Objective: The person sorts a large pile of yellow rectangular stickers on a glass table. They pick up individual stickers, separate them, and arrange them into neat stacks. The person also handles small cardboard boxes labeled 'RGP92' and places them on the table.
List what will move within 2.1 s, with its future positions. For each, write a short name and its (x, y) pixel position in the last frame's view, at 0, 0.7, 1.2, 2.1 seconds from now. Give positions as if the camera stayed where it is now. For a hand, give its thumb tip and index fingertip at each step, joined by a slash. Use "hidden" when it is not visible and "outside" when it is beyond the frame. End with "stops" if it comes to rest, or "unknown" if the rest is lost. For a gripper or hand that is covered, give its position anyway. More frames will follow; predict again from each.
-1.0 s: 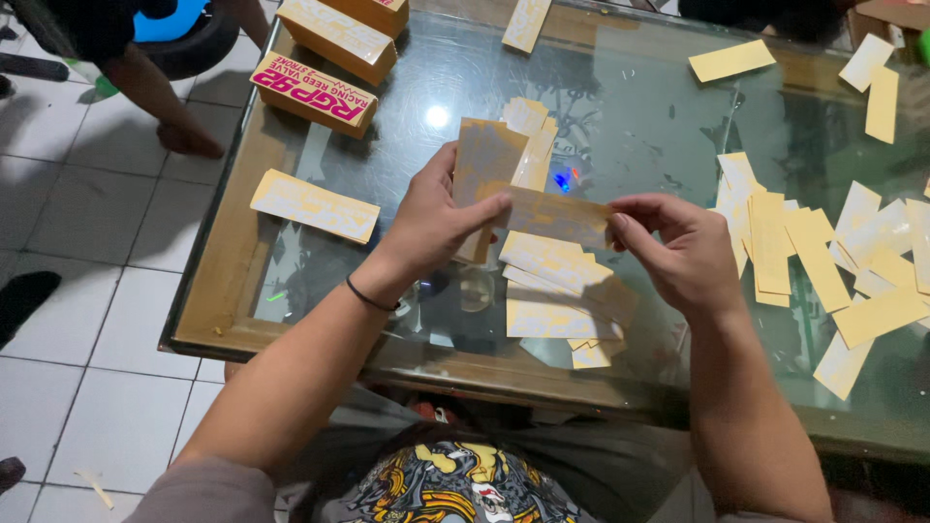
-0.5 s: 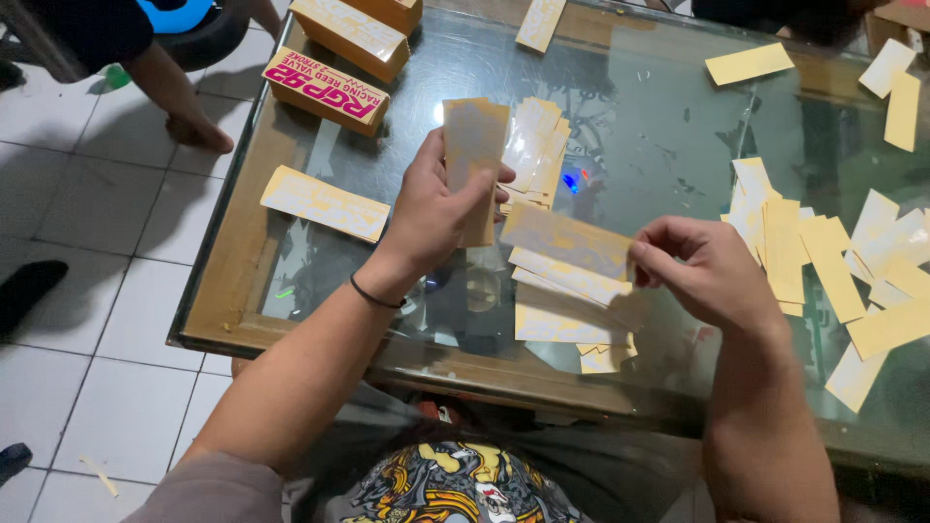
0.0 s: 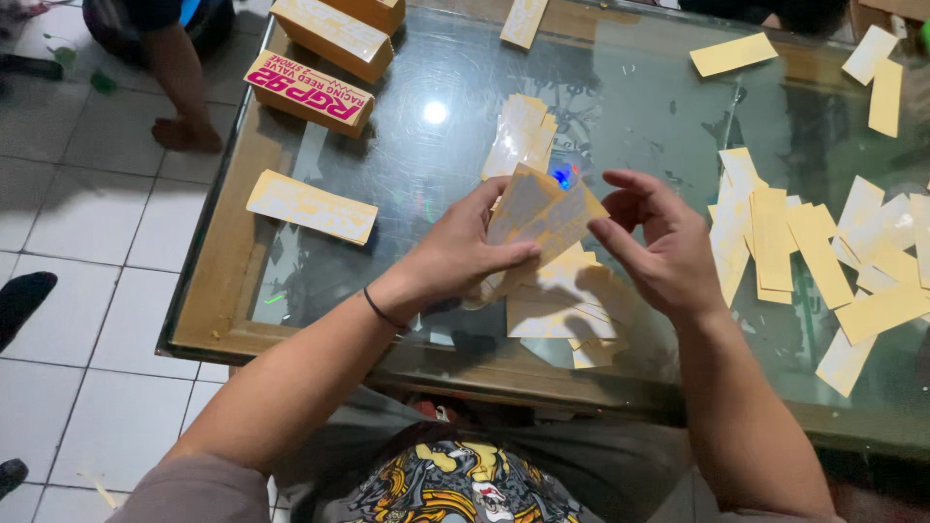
stack of yellow stickers: (516, 221) (490, 215) (505, 205) (509, 189)
yellow rectangular sticker: (554, 230) (494, 233) hidden hidden
yellow rectangular sticker: hidden (606, 253) (509, 216) hidden
left hand: (530, 250)/(527, 187) (497, 210)/(504, 173) (518, 197)/(510, 179) (526, 209)/(521, 188)
right hand: (594, 225)/(609, 175) (609, 233)/(600, 220) (499, 287)/(531, 190) (612, 228)/(617, 251)

